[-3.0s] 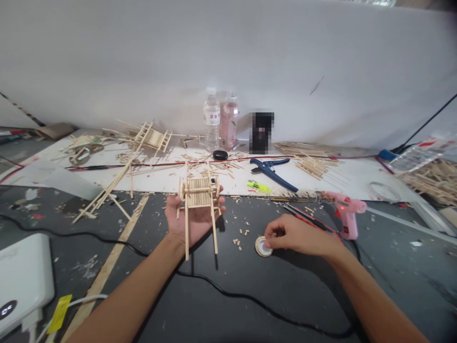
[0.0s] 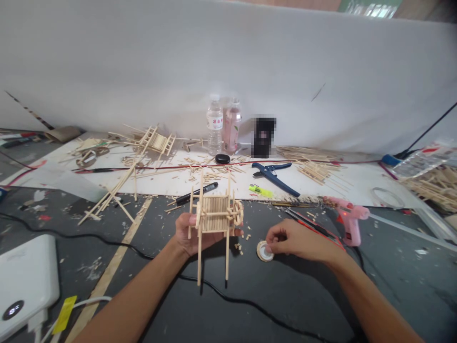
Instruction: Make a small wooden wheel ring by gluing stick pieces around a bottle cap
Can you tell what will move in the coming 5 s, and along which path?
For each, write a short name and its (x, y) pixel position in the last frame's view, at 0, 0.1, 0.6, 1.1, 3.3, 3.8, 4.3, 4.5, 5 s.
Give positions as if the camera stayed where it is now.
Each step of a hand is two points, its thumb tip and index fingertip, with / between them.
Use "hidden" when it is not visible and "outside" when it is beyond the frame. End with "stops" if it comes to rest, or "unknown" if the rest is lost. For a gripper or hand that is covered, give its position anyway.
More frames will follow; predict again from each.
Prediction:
wooden stick cart model: (215, 216) (215, 217) (215, 218) (199, 195) hidden hidden hidden hidden hidden
white bottle cap with wooden ring: (265, 251) (265, 251) (265, 251) (265, 251) hidden (265, 253) (268, 238) (269, 250) (260, 249)
left hand: (198, 220)/(231, 201) (198, 220)/(230, 201) (198, 222)/(232, 204) (186, 196)/(213, 187) unknown

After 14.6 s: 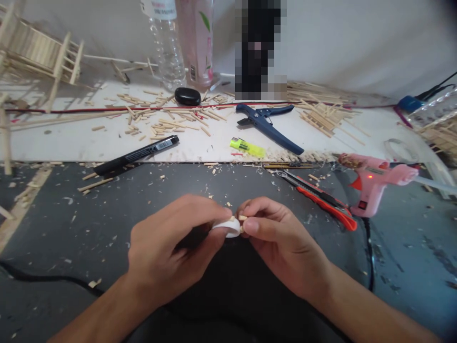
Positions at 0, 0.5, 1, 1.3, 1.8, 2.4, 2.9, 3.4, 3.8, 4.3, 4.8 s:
white bottle cap with wooden ring: (227, 227) (228, 226) (229, 228) (229, 227) (227, 226) (229, 228) (230, 229) (229, 225) (230, 227) (223, 217) (218, 218)
left hand: (225, 223)/(236, 222) (224, 222)/(239, 223) (225, 222)/(238, 225) (224, 222)/(237, 220) (228, 223)/(233, 218) (225, 221)/(236, 220) (227, 220)/(236, 220) (227, 216)/(234, 214) (232, 219)/(237, 218) (222, 212)/(225, 199) (226, 213)/(223, 198)
right hand: (239, 228)/(247, 218) (239, 234)/(243, 220) (236, 238)/(242, 221) (240, 230)/(241, 210) (252, 204)/(249, 214) (240, 218)/(240, 226) (238, 221)/(237, 230) (244, 215)/(243, 221) (241, 220)/(243, 225) (270, 239)/(272, 239) (358, 198)/(359, 197)

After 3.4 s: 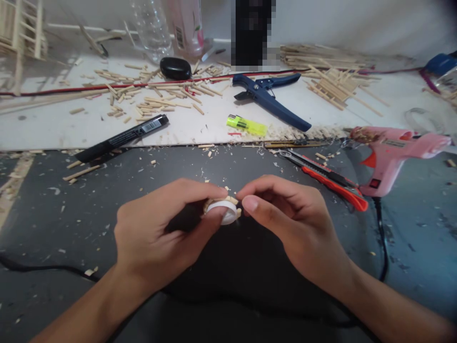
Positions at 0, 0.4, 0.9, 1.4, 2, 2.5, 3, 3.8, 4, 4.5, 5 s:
white bottle cap with wooden ring: (224, 210) (224, 213) (217, 202) (210, 203) (218, 218) (216, 217) (219, 207) (224, 213) (225, 214) (225, 214) (218, 206)
pink hot glue gun: (394, 152) (394, 152) (394, 152) (382, 149) (396, 151) (435, 156) (331, 206) (330, 227) (336, 222) (351, 209) (366, 197)
left hand: (221, 201)/(228, 198) (226, 204)/(232, 202) (215, 196)/(218, 182) (217, 197)/(215, 181) (224, 211)/(222, 193) (225, 202)/(218, 189) (225, 195)/(219, 184) (231, 203)/(229, 195) (231, 201)/(230, 193) (232, 202)/(231, 194) (226, 193)/(221, 186)
right hand: (240, 199)/(239, 205) (236, 204)/(238, 209) (268, 224)/(271, 224) (368, 176)/(368, 176) (363, 154)/(362, 159) (390, 151)/(374, 165) (291, 224)/(299, 236) (288, 230)/(267, 226) unknown

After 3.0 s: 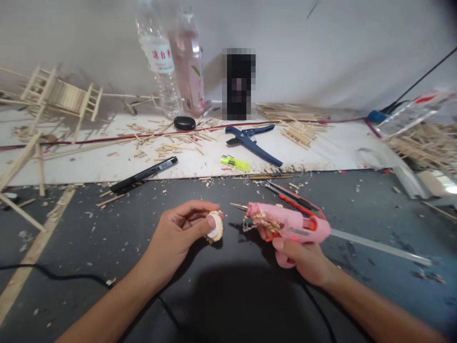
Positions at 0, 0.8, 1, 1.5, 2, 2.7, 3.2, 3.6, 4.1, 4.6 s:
white bottle cap with wooden ring: (215, 226) (219, 230) (219, 231) (219, 231) (214, 225) (187, 204) (191, 206) (198, 207) (203, 210) (209, 218)
pink hot glue gun: (289, 225) (288, 238) (292, 234) (303, 225) (313, 217) (348, 183) stops
left hand: (219, 217)/(216, 209) (223, 223)/(222, 217) (223, 221)/(223, 216) (224, 222)/(224, 217) (220, 216)/(217, 211) (195, 199)/(190, 192) (198, 200)/(194, 195) (204, 200)/(199, 196) (207, 205)/(204, 199) (207, 212)/(206, 207)
right hand: (267, 239)/(276, 250) (269, 246)/(254, 244) unknown

